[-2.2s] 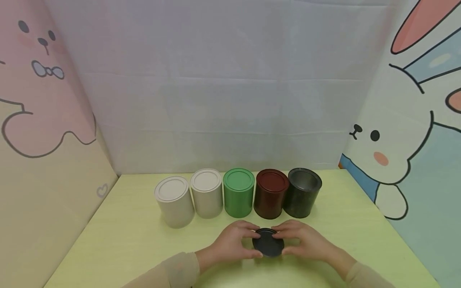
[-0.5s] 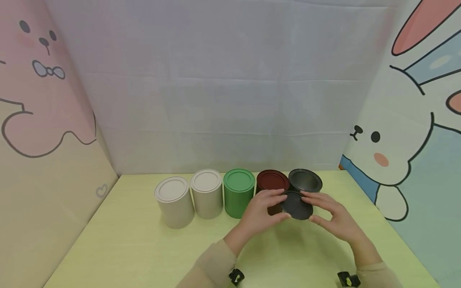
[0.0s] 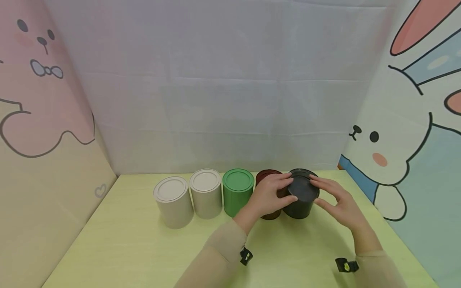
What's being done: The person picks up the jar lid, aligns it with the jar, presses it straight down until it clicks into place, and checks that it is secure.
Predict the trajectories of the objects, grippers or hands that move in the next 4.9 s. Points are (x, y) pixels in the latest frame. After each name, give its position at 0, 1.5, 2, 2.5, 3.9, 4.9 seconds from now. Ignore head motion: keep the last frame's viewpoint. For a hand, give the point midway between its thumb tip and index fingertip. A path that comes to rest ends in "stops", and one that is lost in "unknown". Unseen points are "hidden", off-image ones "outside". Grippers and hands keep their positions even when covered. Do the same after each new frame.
right hand: (311, 193) (312, 181) (314, 182) (317, 189) stops

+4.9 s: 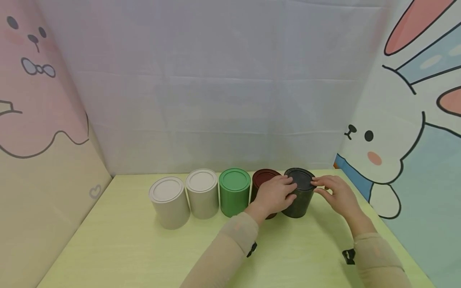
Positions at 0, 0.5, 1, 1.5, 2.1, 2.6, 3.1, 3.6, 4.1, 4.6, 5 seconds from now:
right hand: (312, 187) (312, 187) (313, 187) (309, 180) stops

